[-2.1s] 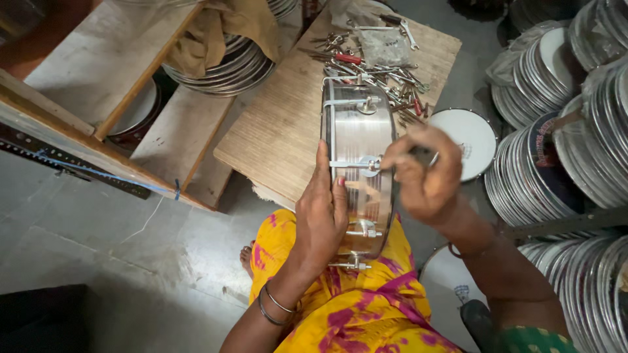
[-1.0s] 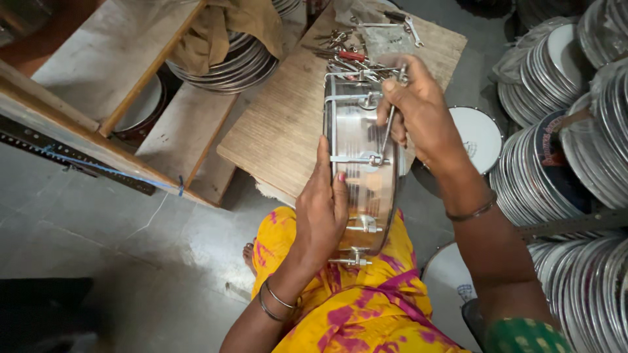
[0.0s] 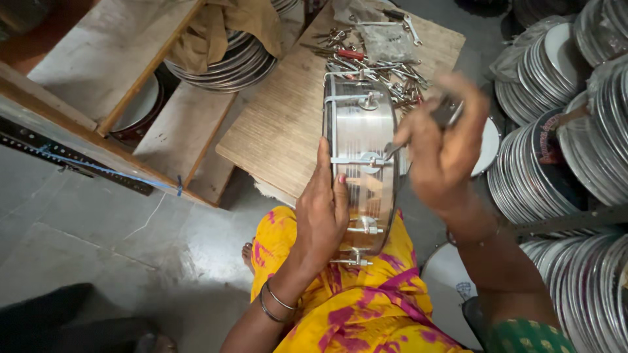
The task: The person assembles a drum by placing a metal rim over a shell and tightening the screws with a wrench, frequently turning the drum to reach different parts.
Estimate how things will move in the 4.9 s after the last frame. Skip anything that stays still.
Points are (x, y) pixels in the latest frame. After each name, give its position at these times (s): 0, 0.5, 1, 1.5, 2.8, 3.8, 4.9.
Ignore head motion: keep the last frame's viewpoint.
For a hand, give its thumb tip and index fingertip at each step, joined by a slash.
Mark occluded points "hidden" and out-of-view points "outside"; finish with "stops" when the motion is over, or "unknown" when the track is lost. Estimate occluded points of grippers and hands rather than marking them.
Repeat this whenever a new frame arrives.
steel open-ended wrench: (422, 127) (389, 112) (397, 131) (421, 113) (399, 111) (413, 163) (397, 114)
right hand: (423, 117)/(442, 81) (383, 78)/(374, 55) (395, 120)/(401, 87) (423, 98)/(437, 57) (399, 79)/(399, 48) (409, 159)/(429, 141) (386, 88)/(389, 51)

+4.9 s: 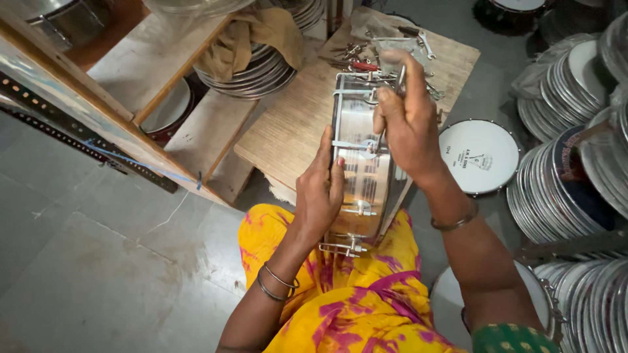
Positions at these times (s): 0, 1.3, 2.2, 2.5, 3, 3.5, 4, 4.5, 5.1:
steel drum with tension rods: (359, 162) (357, 161) (361, 161) (360, 161) (359, 165) (345, 186) (347, 167) (355, 156) (369, 156)
steel open-ended wrench: (391, 108) (396, 146) (408, 104) (472, 138) (406, 214) hidden hidden hidden (443, 146)
left hand: (340, 162)/(325, 124) (336, 159)/(321, 125) (337, 160)/(323, 124) (333, 137)/(317, 105) (349, 112)/(327, 83) (322, 163)/(311, 137) (314, 167)/(307, 142) (324, 159)/(313, 133) (349, 160)/(331, 125)
right hand: (381, 84)/(384, 52) (389, 143)/(404, 122) (413, 72)/(430, 38) (496, 120)/(533, 89) (412, 191)/(411, 182) (373, 215)/(374, 227) (371, 180)/(363, 185) (406, 158)/(410, 147) (444, 140)/(477, 119)

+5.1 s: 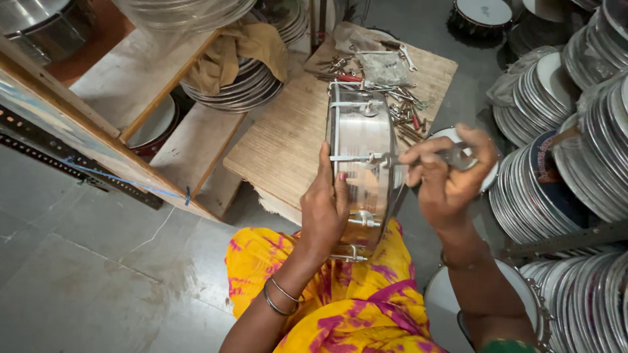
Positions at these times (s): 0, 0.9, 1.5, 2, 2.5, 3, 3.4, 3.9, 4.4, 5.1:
steel open-ended wrench: (432, 157) (443, 122) (416, 132) (439, 167) (442, 137) (429, 147) (453, 141) (418, 140) (427, 172) (432, 176)
left hand: (341, 173)/(322, 139) (350, 183)/(337, 148) (358, 188)/(348, 153) (358, 191)/(325, 150) (357, 187)/(341, 149) (356, 185)/(342, 149) (355, 186)/(339, 150) (358, 192)/(346, 154) (351, 187)/(337, 151) (352, 190)/(339, 154)
right hand: (433, 151)/(463, 131) (447, 96)/(454, 77) (418, 105)/(417, 82) (437, 158)/(453, 139) (454, 110)/(466, 88) (436, 133)/(455, 112) (456, 121)/(481, 95) (419, 120)/(426, 91) (421, 173)/(447, 148) (429, 172)/(453, 154)

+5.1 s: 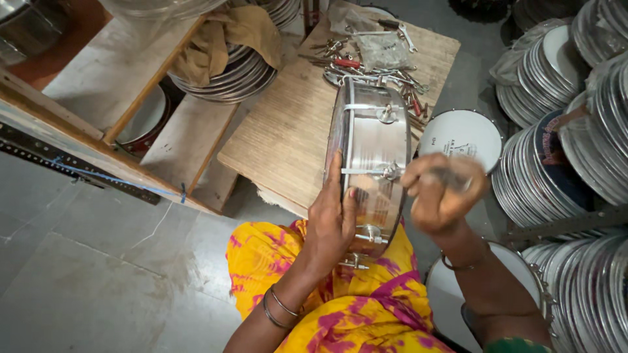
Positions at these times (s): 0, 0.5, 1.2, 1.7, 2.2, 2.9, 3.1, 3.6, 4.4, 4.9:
steel open-ended wrench: (437, 176) (420, 121) (430, 154) (457, 143) (435, 158) (419, 176) (420, 169) (402, 126) (410, 168) (399, 127)
left hand: (351, 191)/(335, 153) (357, 188)/(342, 150) (354, 188)/(338, 149) (353, 190)/(339, 151) (357, 189)/(343, 151) (348, 184)/(333, 146) (345, 186)/(331, 147) (343, 190)/(327, 150) stops
right hand: (433, 171)/(460, 151) (421, 96)/(429, 62) (426, 148)/(449, 126) (462, 126)/(488, 91) (431, 155)/(456, 127) (415, 173)/(434, 155) (416, 167)/(438, 147) (403, 103)/(405, 66) (403, 165)/(421, 143) (390, 110)/(396, 71)

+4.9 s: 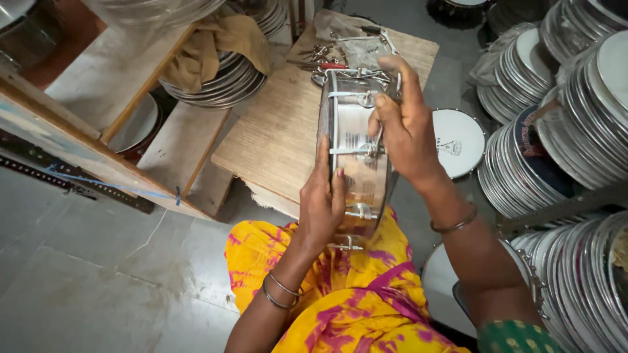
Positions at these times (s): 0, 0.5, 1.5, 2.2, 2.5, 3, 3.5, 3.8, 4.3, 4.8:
steel drum with tension rods: (356, 157) (351, 158) (352, 154) (359, 179) (363, 182) (364, 179) (361, 177) (363, 179) (356, 179) (354, 178)
steel open-ended wrench: (387, 113) (402, 148) (397, 117) (395, 162) (448, 190) (439, 128) (414, 112) (395, 111) (412, 133) (433, 121)
left hand: (337, 171)/(321, 134) (330, 169)/(310, 135) (341, 170)/(322, 135) (351, 141)/(330, 96) (351, 149)/(338, 112) (346, 154)/(333, 126) (343, 165)/(328, 132) (350, 170)/(334, 136) (345, 176)/(326, 141) (340, 169)/(322, 135)
right hand: (378, 97)/(382, 61) (397, 146)/(414, 124) (395, 107)/(411, 69) (389, 167)/(409, 126) (444, 192)/(488, 162) (437, 122)/(473, 97) (412, 99)/(435, 66) (385, 87)/(376, 69) (413, 113)/(446, 75) (440, 101)/(482, 69)

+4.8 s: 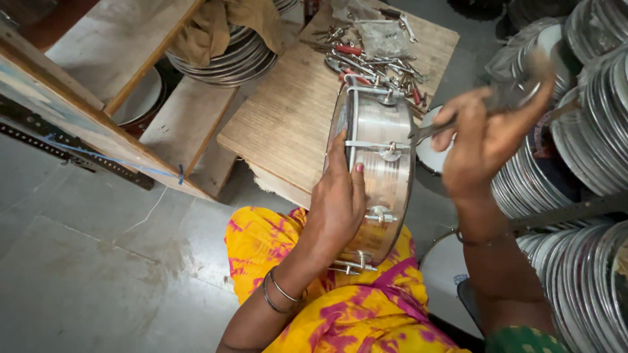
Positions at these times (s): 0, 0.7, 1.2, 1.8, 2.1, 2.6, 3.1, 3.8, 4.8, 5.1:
steel open-ended wrench: (461, 118) (457, 110) (436, 110) (455, 133) (425, 99) (435, 106) (459, 120) (419, 102) (434, 96) (463, 78)
left hand: (357, 163)/(340, 125) (362, 161)/(343, 123) (361, 172)/(342, 132) (362, 167)/(346, 130) (365, 171)/(349, 132) (367, 174)/(351, 129) (364, 172)/(357, 128) (368, 170)/(354, 128) (367, 159)/(350, 117) (365, 157)/(347, 116)
right hand: (473, 96)/(524, 64) (465, 89)/(513, 53) (443, 85)/(479, 44) (446, 124)/(499, 97) (428, 69)/(453, 20) (448, 82)/(472, 48) (469, 98)/(507, 67) (416, 77)/(411, 45) (437, 72)/(462, 28) (462, 64)/(499, 20)

